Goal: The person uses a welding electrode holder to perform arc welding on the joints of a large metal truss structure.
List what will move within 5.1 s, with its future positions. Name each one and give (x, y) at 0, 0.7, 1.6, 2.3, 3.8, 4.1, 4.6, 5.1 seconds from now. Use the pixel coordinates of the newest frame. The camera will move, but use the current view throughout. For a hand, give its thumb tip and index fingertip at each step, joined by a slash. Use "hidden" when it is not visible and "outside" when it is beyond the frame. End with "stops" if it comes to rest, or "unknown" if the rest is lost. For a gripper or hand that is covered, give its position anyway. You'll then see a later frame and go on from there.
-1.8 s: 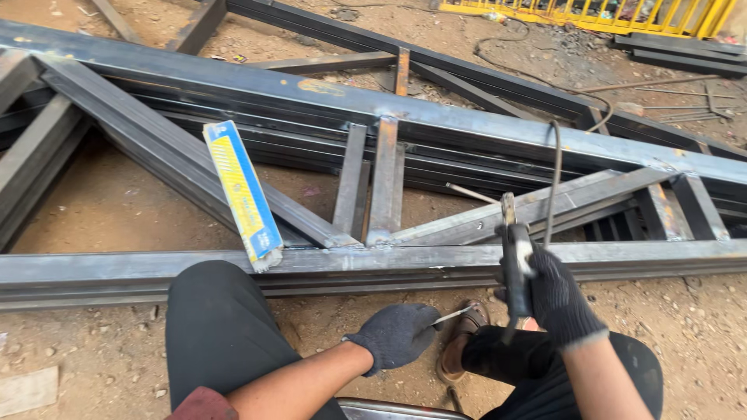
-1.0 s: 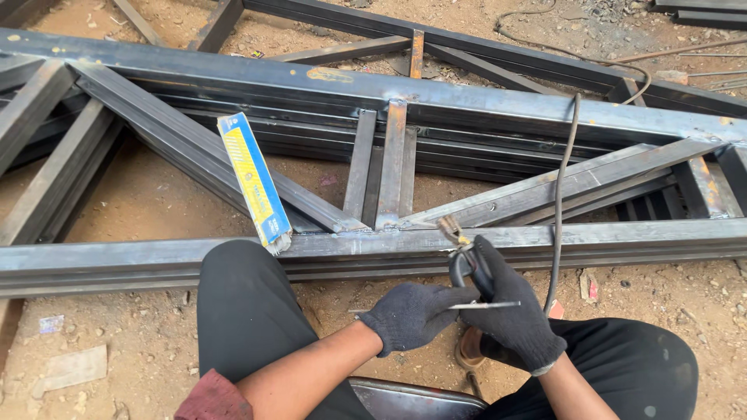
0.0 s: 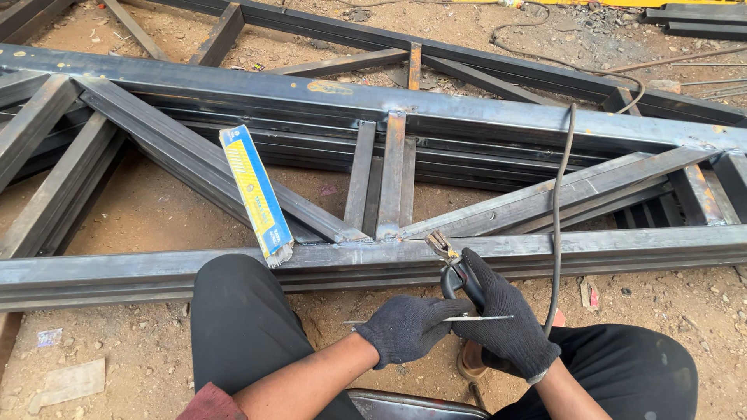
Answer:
right hand: (452, 331)/(468, 250) (450, 328)/(468, 248) (453, 331)/(468, 249) (446, 330)/(468, 250) (446, 330)/(468, 250) (445, 319)/(457, 266) (452, 329)/(470, 250) (451, 329)/(469, 251)

